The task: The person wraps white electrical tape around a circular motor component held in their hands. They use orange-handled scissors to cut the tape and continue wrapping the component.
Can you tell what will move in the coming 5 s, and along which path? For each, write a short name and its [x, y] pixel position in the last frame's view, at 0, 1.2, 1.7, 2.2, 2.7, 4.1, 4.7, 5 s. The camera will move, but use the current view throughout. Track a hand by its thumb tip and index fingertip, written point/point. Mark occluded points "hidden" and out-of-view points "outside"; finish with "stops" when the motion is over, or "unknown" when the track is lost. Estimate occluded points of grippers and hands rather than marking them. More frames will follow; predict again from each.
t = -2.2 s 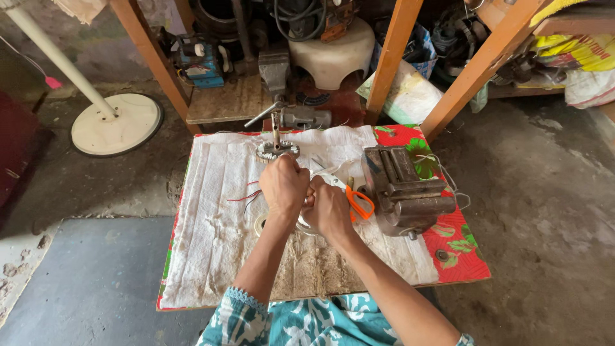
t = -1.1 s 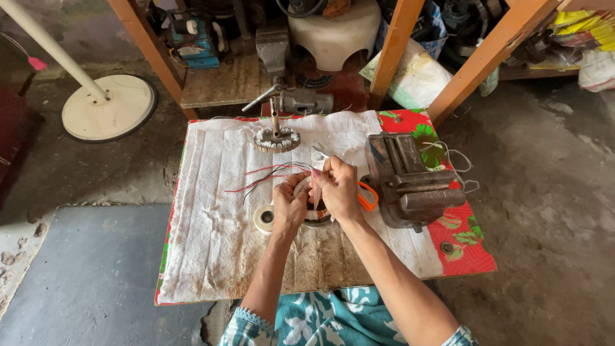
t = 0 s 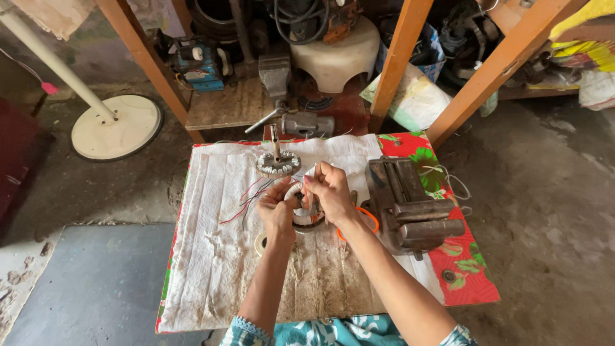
strip of white tape: [309, 189] [300, 197] [303, 195] [303, 194] [303, 188] [323, 195] [343, 253] [342, 250]
left hand: [295, 200]/[289, 179] [312, 225]/[304, 215] [307, 226]/[308, 218] [310, 224]/[306, 223] [306, 199]/[298, 192] stops
right hand: [304, 176]/[312, 182] [292, 181]/[299, 184] [295, 175]/[302, 181] [294, 179]/[303, 183] [296, 178]/[307, 182] [331, 185]/[333, 178] [396, 296]/[400, 283] [326, 187]/[323, 185]

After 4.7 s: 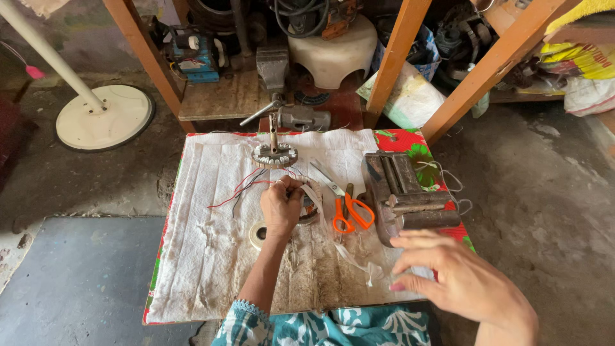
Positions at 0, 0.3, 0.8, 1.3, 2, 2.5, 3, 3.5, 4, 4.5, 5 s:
strip of white tape: [338, 245] [337, 242] [331, 233] [335, 219] [364, 215] [348, 218] [338, 232] [330, 203] [362, 184] [335, 222] [352, 221]
right hand: [392, 283]/[395, 271] [324, 179]/[320, 177] [305, 186]/[307, 183] [320, 187]/[322, 196] [397, 236]/[401, 232] [361, 254]/[355, 258] [337, 216]/[335, 197] [353, 220]/[352, 216] [402, 188]/[404, 176] [351, 251]/[348, 255] [375, 245]/[380, 247]

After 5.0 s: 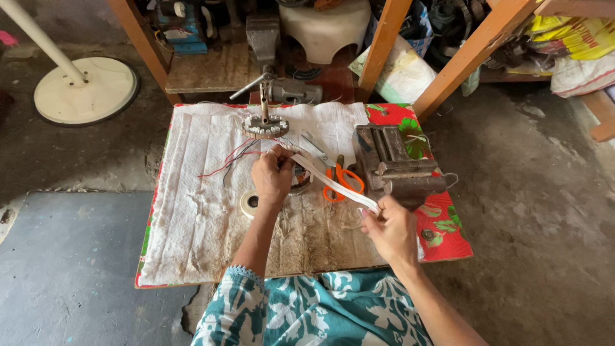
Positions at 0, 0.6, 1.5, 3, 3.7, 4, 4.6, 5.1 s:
strip of white tape: [342, 189] [336, 192] [302, 162] [304, 162] [311, 171] [314, 173] stops
right hand: [364, 211]/[369, 213] [340, 226]/[346, 214] [302, 163]/[306, 161] [305, 147]/[306, 147] [306, 151]/[305, 149] [316, 155]/[320, 142] [323, 165]/[320, 149] [323, 161]/[319, 154]

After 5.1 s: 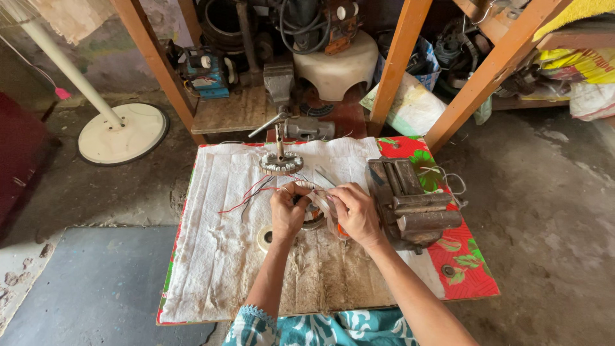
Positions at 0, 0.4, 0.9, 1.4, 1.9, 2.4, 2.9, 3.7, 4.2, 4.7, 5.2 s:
strip of white tape: [329, 212] [328, 213] [326, 212] [327, 211] [328, 211] [332, 211] [330, 212] [328, 210] [335, 201] [322, 206] [321, 206]
right hand: [335, 197]/[331, 191] [332, 192]/[337, 198] [338, 202]/[338, 191] [337, 196]/[333, 190] [336, 197]/[335, 194] [346, 193]/[342, 197] [339, 198]/[337, 196] [325, 195]/[325, 187] [344, 179]/[347, 182] [323, 230]/[327, 233] [319, 227]/[324, 229]

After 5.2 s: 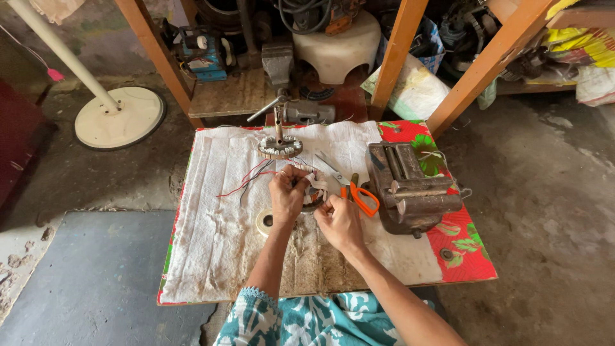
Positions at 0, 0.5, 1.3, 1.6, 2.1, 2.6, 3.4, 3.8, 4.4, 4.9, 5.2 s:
strip of white tape: [321, 190] [319, 191] [321, 189] [315, 197] [319, 189] [318, 189] [321, 189] [319, 197] [331, 203] [319, 197] [336, 215]
left hand: [308, 178]/[306, 178] [309, 178]/[306, 178] [308, 178]/[306, 176] [298, 165]/[297, 162] [300, 164]/[298, 162] [300, 165]/[298, 163] [301, 167]/[298, 165] [306, 171]/[303, 169] [308, 174]/[306, 172] [320, 198]/[314, 191] [322, 209]/[316, 205]
right hand: [319, 210]/[323, 213] [318, 208]/[323, 212] [318, 210]/[321, 217] [323, 201]/[326, 210] [322, 191]/[324, 199] [319, 194]/[321, 198] [315, 194]/[318, 197] [321, 204]/[318, 197] [321, 201]/[324, 198] [317, 202]/[319, 200] [338, 198]/[343, 190]

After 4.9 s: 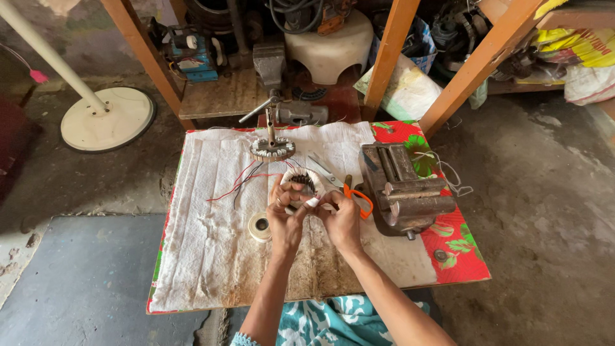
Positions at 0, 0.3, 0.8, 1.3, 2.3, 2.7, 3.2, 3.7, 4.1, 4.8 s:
strip of white tape: [314, 202] [332, 219] [335, 222] [336, 219] [327, 213] [335, 155] [322, 205] [328, 214] [330, 215] [328, 223]
left hand: [315, 203]/[310, 196] [318, 213]/[312, 210] [322, 213]/[316, 208] [324, 215]/[317, 208] [322, 210]/[315, 204] [322, 212]/[315, 204] stops
right hand: [313, 207]/[315, 205] [333, 202]/[338, 194] [311, 192]/[300, 191] [312, 194]/[306, 195] [299, 165]/[296, 162] [362, 92]/[369, 90] [337, 232]/[331, 214] [343, 222]/[341, 213] [338, 226]/[344, 216] [330, 224]/[343, 220]

